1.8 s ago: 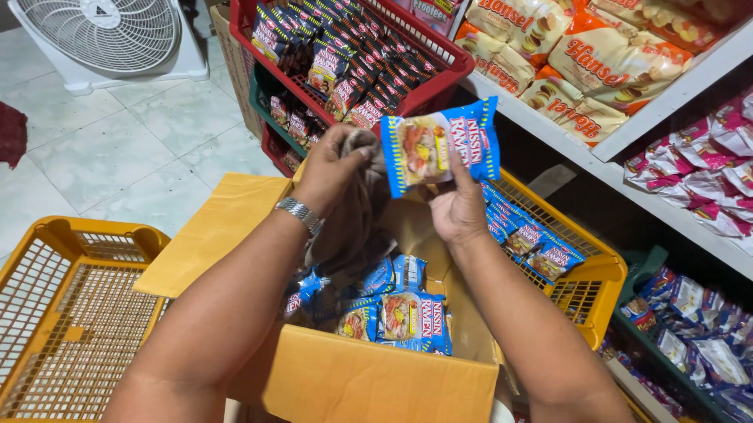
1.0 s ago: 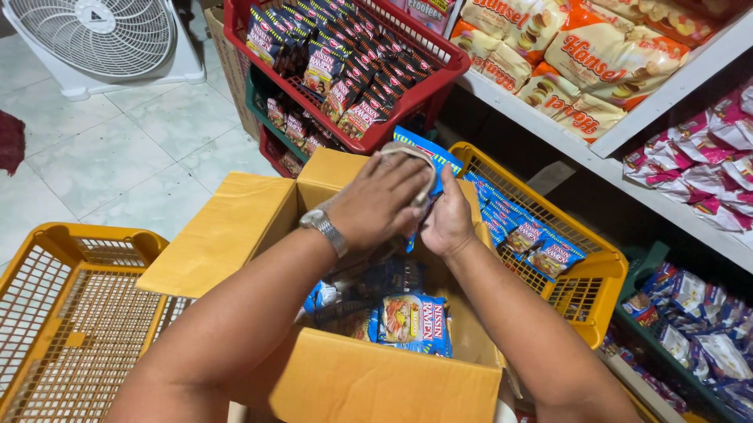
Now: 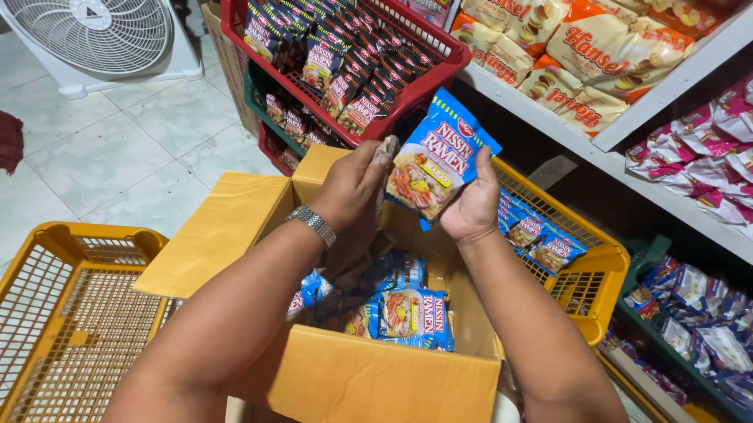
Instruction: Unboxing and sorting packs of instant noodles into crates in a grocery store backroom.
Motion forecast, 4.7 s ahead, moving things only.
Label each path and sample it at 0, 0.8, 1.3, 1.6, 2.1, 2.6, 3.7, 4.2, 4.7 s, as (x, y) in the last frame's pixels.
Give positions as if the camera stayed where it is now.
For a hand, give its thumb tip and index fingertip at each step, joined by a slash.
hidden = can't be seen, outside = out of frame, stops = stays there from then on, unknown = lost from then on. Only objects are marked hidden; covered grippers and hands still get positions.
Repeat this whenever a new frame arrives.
grey-brown cloth: (367, 223) (381, 231) (426, 239) (420, 221) (372, 225) (374, 222) (419, 204) (369, 164) (376, 185)
blue Nissin Ramen pack: (439, 159) (447, 143) (547, 166) (565, 240) (527, 245) (525, 243) hidden (533, 230) (533, 230)
left hand: (386, 159)/(388, 150) (399, 201)/(400, 187) (454, 296)/(466, 273) (441, 275)/(449, 261) (402, 285)/(406, 282) (401, 278)/(409, 273) (438, 173)/(438, 174) (371, 118)/(380, 102) (388, 145)/(396, 138)
right hand: (488, 145)/(444, 129) (465, 157)/(467, 139) (553, 182)/(554, 171) (563, 243)/(572, 238) (526, 251)/(533, 245) (531, 247)/(545, 239) (465, 81)/(470, 89) (379, 188)/(371, 143) (417, 139)/(418, 130)

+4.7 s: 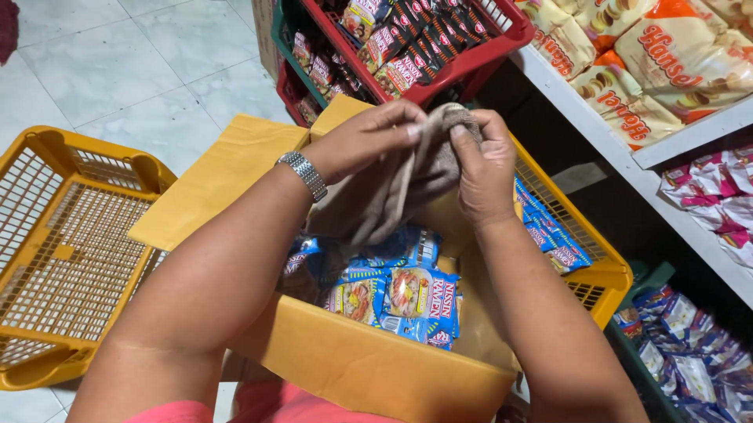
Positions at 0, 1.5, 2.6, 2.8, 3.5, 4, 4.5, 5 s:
grey-brown cloth: (394, 176) (347, 168) (368, 212) (369, 204) (355, 211) (365, 217) (371, 219) (365, 207)
blue Nissin Ramen pack: hidden hidden (466, 114) (443, 106) (446, 146) (426, 205) (429, 208) (424, 167)
left hand: (416, 136)/(427, 128) (374, 86)/(361, 33) (418, 154)/(421, 104) (409, 143)/(412, 104) (399, 163)/(408, 131) (410, 171)/(421, 136) (416, 174)/(422, 155) (402, 140)/(406, 129)
right hand: (449, 134)/(453, 124) (395, 255)/(378, 240) (507, 133)/(469, 106) (481, 145)/(468, 117) (496, 151)/(506, 142) (428, 179)/(427, 176) (436, 176)/(444, 171) (447, 169)/(452, 169)

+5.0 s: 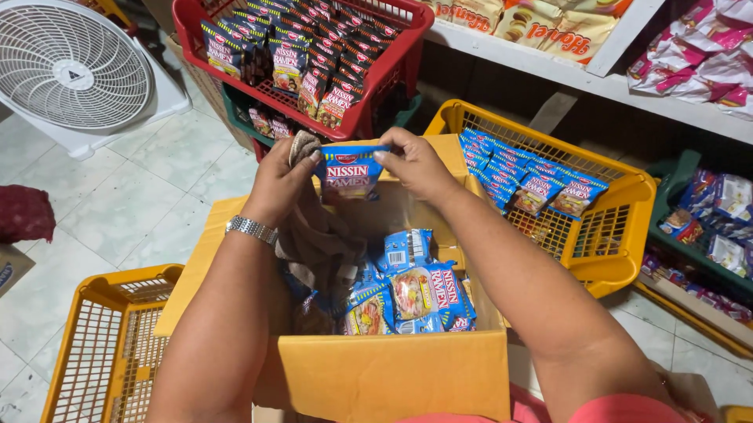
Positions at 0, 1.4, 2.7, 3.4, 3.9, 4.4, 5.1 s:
grey-brown cloth: (315, 229) (312, 225) (328, 217) (340, 220) (339, 224) (328, 219) (323, 235)
blue Nissin Ramen pack: (352, 172) (349, 166) (386, 140) (373, 166) (375, 171) (373, 170) (370, 176)
left hand: (318, 158)/(318, 147) (299, 137)/(304, 130) (334, 163)/(340, 132) (358, 188)/(364, 147) (357, 192)/(364, 149) (341, 182)/(346, 138) (341, 165)/(342, 142)
right hand: (374, 163)/(379, 160) (358, 190)/(346, 168) (396, 138)/(381, 126) (368, 172)/(363, 140) (367, 181)/(359, 145) (372, 184)/(362, 149) (380, 187)/(365, 165)

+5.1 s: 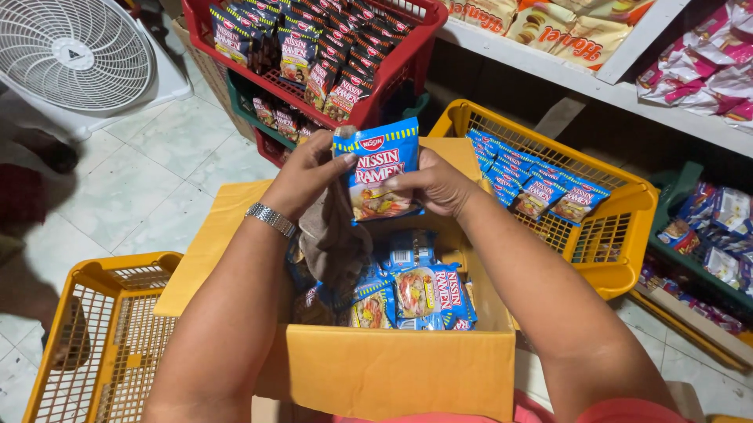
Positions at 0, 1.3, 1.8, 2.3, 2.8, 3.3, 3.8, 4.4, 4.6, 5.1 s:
grey-brown cloth: (332, 229) (327, 240) (327, 232) (384, 219) (392, 237) (361, 210) (362, 204) (312, 224) (310, 219) (337, 202)
blue Nissin Ramen pack: (382, 170) (371, 177) (368, 169) (428, 128) (467, 101) (604, 164) (555, 199) (581, 198) stops
left hand: (353, 158)/(356, 135) (338, 136)/(344, 136) (320, 125)/(320, 138) (398, 181)/(413, 160) (402, 222)/(413, 213) (377, 244)/(393, 237) (380, 241)/(394, 230) (340, 253)/(348, 252) (338, 250)/(350, 246) (358, 239)/(374, 229)
right hand: (392, 183)/(377, 160) (402, 141)/(393, 143) (379, 182)/(367, 163) (421, 126)/(410, 119) (468, 105)/(471, 93) (595, 172)/(602, 168) (550, 206)/(557, 204) (582, 203)/(591, 198) (576, 201)/(599, 191) (562, 201)/(562, 201)

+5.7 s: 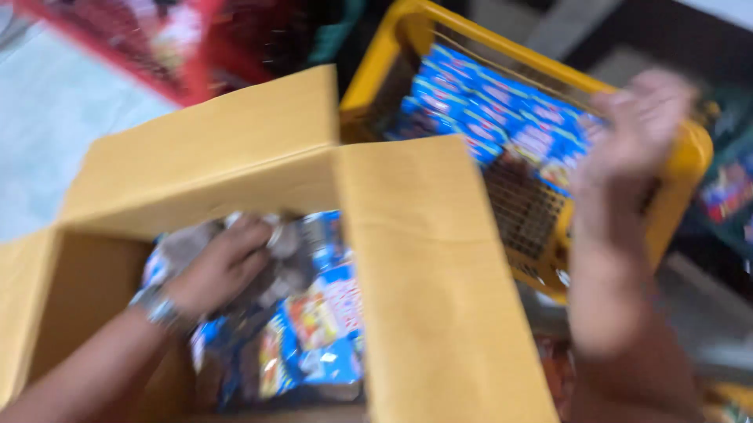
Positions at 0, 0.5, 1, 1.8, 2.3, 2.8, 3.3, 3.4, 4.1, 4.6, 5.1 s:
grey-brown cloth: (241, 253) (70, 346) (16, 345) outside (48, 415) (91, 390) (41, 374) (10, 419) (100, 344) (125, 390) (99, 410)
blue Nissin Ramen pack: (326, 311) (326, 311) (345, 336) (320, 326) (231, 243) (268, 255) (221, 259) (244, 241) (221, 240) (135, 245) (147, 279)
left hand: (264, 259)/(278, 241) (90, 249)/(89, 222) outside outside (60, 373)/(48, 345) (140, 384)/(133, 355) outside outside (69, 288)/(63, 226) (51, 306)/(116, 259) (41, 332)/(83, 274)
right hand: (613, 106)/(637, 88) (6, 345)/outside (306, 381)/(295, 310) (285, 366)/(282, 329) (157, 220)/(146, 218) (221, 223)/(152, 231) (223, 234)/(142, 227) (258, 225)/(184, 200) (191, 294)/(176, 217) (85, 368)/(85, 252) (153, 286)/(151, 259)

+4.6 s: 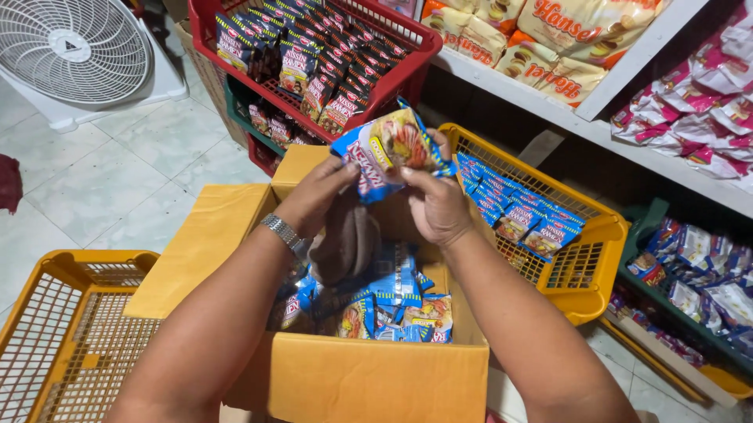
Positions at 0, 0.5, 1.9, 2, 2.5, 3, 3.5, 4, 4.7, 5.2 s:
grey-brown cloth: (346, 235) (334, 240) (340, 245) (341, 242) (340, 239) (328, 225) (333, 220) (335, 230) (334, 221) (339, 232)
blue Nissin Ramen pack: (392, 153) (380, 175) (382, 211) (387, 204) (401, 199) (386, 264) (385, 253) (374, 257) (396, 206) (405, 217)
left hand: (356, 167)/(371, 161) (349, 177)/(357, 163) (368, 217)/(369, 190) (368, 210)/(369, 183) (366, 188)/(364, 177) (356, 175)/(353, 170) (358, 161)/(353, 153) (368, 175)/(365, 168) (362, 192)/(359, 165) (372, 205)/(377, 180)
right hand: (410, 173)/(418, 132) (425, 157)/(420, 150) (385, 196)/(385, 186) (395, 184)/(395, 179) (415, 172)/(418, 172) (388, 200)/(388, 200) (396, 274)/(401, 261) (381, 270)/(387, 265) (399, 204)/(397, 195) (408, 207)/(396, 197)

